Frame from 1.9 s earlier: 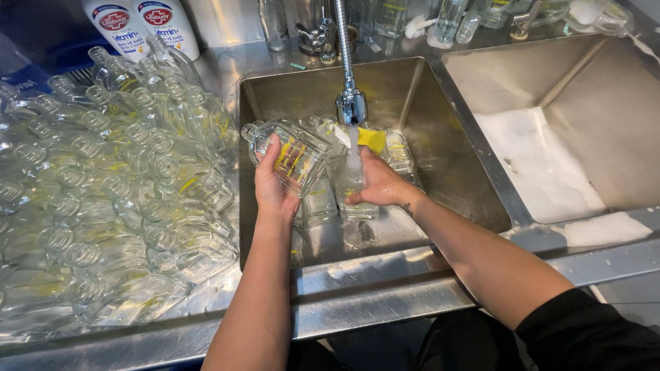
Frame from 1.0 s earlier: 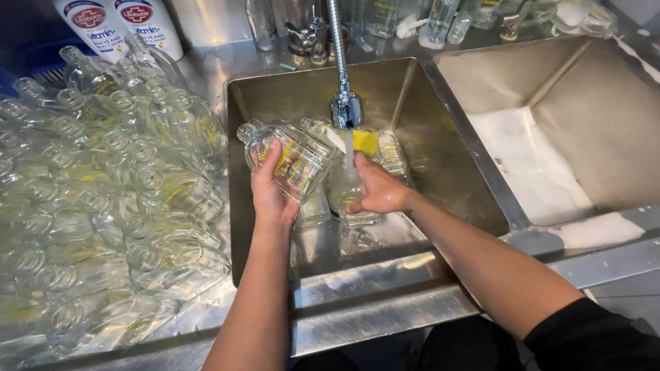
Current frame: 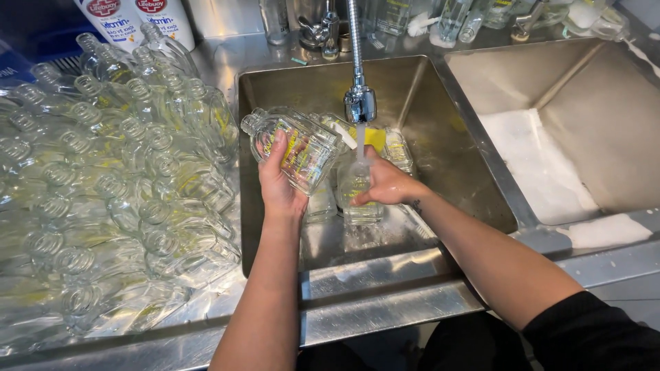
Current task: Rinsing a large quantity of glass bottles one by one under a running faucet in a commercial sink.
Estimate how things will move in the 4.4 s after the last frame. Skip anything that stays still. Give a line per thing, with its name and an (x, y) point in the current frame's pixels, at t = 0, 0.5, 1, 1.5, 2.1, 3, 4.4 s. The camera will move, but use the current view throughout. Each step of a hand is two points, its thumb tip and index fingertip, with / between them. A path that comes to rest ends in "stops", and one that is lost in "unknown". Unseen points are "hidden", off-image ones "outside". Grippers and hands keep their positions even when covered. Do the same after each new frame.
pair of clear glass bottles with yellow print: (295, 149) (292, 149) (293, 148) (295, 148) (306, 165) (359, 187) (363, 187)
pair of clear glass bottles with yellow print: (360, 192) (362, 191) (357, 189) (352, 186) (396, 156) (436, 87) (478, 73)
left hand: (282, 132)/(278, 135) (281, 131)/(274, 133) (280, 131)/(273, 134) (281, 130)/(271, 133) (304, 141)/(270, 144) (379, 200)/(356, 155) (382, 200)/(358, 153)
right hand: (349, 208)/(360, 166) (360, 217)/(362, 161) (350, 209)/(358, 150) (344, 171)/(356, 156) (407, 127)/(407, 133) (484, 88)/(438, 92) (530, 79)/(491, 66)

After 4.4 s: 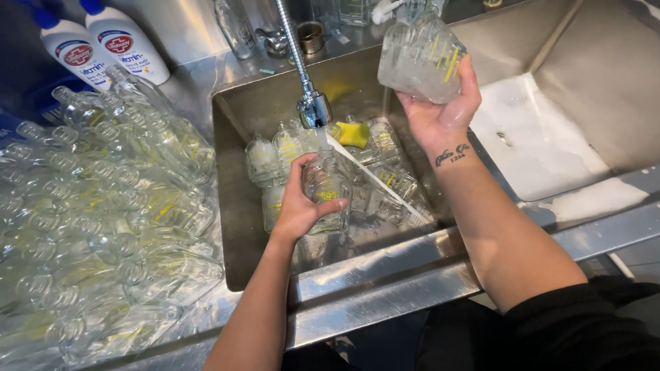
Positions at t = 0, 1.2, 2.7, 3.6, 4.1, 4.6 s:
pair of clear glass bottles with yellow print: (420, 60) (444, 51) (431, 54) (424, 62) (415, 68) (412, 69)
right hand: (467, 58)/(435, 49) (485, 64)/(454, 59) (473, 64)/(439, 57) (462, 67)/(435, 63) (452, 71)/(426, 65) (448, 71)/(422, 64)

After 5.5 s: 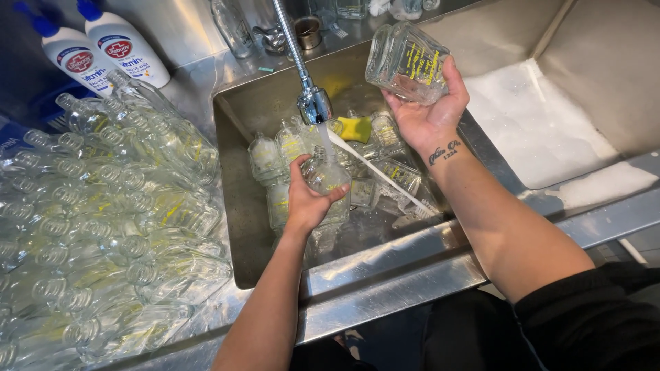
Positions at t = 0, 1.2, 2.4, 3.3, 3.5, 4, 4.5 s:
pair of clear glass bottles with yellow print: (326, 187) (326, 180) (330, 183) (243, 191) (245, 193) (251, 175) (253, 179)
pair of clear glass bottles with yellow print: (407, 63) (411, 61) (408, 62) (363, 194) (355, 198) stops
left hand: (347, 186)/(311, 156) (349, 185)/(312, 149) (345, 178)/(316, 154) (243, 226)/(284, 181) (251, 225)/(265, 190) (252, 217)/(276, 168) (242, 224)/(277, 177)
right hand: (444, 61)/(415, 59) (447, 59)/(418, 55) (446, 60)/(415, 63) (358, 216)/(339, 163) (352, 216)/(336, 171) stops

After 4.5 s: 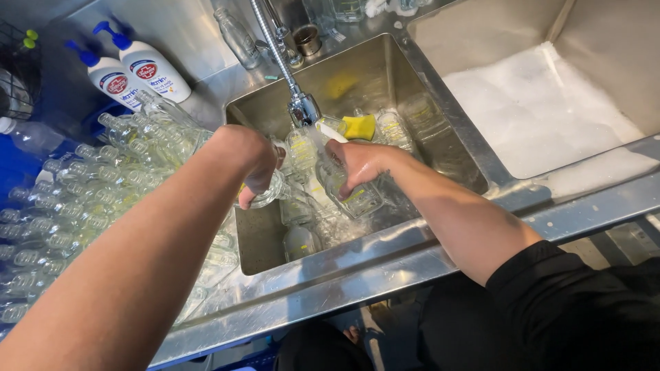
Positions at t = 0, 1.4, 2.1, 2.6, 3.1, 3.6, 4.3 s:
pair of clear glass bottles with yellow print: (247, 170) (247, 172) (248, 174) (247, 175) (241, 177) (264, 179) (277, 173)
left hand: (237, 208)/(272, 168) (235, 213)/(274, 171) (265, 199)/(273, 188) (285, 199)/(282, 179) (285, 195)/(274, 183) (284, 194)/(266, 137) (279, 159)/(242, 144)
right hand: (342, 202)/(332, 161) (342, 204)/(332, 156) (345, 205)/(335, 158) (343, 204)/(332, 160) (344, 201)/(332, 158) (334, 193)/(337, 147) (330, 200)/(325, 163)

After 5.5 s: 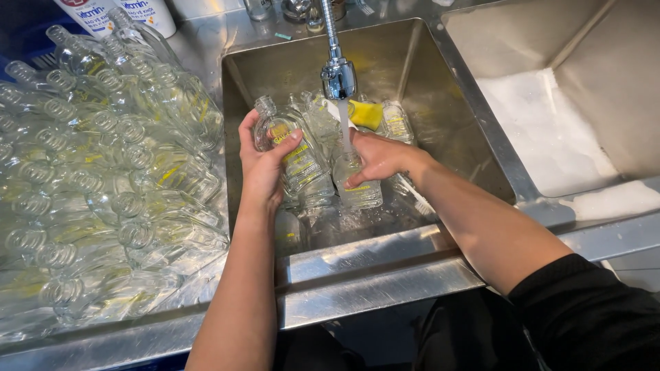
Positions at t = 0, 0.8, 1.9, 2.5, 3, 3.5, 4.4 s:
pair of clear glass bottles with yellow print: (293, 153) (295, 152) (282, 135) (278, 131) (273, 130) (275, 132) (307, 153)
pair of clear glass bottles with yellow print: (357, 176) (358, 176) (349, 168) (342, 152) (350, 160) (383, 113) (434, 57)
left hand: (300, 132)/(258, 111) (300, 132)/(260, 111) (272, 126)/(251, 116) (259, 126)/(241, 122) (253, 124)/(238, 128) (239, 118)/(262, 113) (274, 127)/(304, 137)
right hand: (343, 190)/(346, 146) (343, 191)/(344, 141) (340, 182)/(344, 135) (343, 124)/(344, 126) (349, 132)/(351, 133) (401, 81)/(387, 100) (479, 70)/(433, 76)

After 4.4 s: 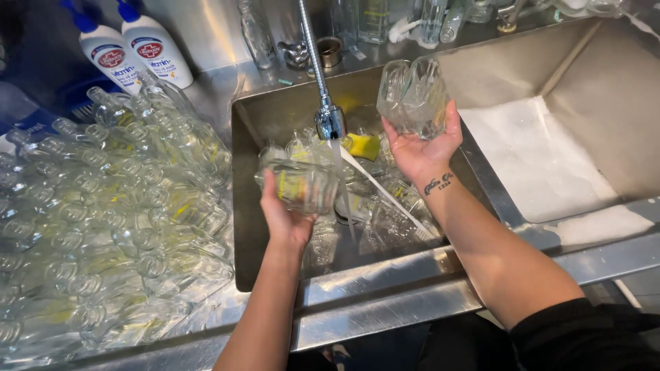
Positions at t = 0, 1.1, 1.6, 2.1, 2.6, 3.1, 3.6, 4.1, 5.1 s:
pair of clear glass bottles with yellow print: (301, 185) (299, 178) (279, 171) (274, 167) (270, 165) (284, 167) (355, 207) (324, 228) (255, 160)
pair of clear glass bottles with yellow print: (412, 98) (413, 97) (410, 93) (409, 93) (419, 92) (421, 93) (423, 90) (376, 172) (402, 163)
left hand: (270, 165)/(299, 171) (262, 169)/(289, 173) (244, 171)/(270, 166) (242, 177)/(267, 167) (235, 180)/(264, 168) (249, 166)/(274, 166) (366, 186)/(351, 173) (350, 217)/(342, 195) (290, 180)/(280, 156)
right hand: (452, 108)/(415, 113) (454, 110)/(412, 117) (450, 105)/(410, 111) (449, 105)/(410, 107) (457, 107)/(413, 110) (460, 108)/(416, 115) (465, 98)/(423, 106) (364, 144)/(376, 158) (406, 133)/(365, 134)

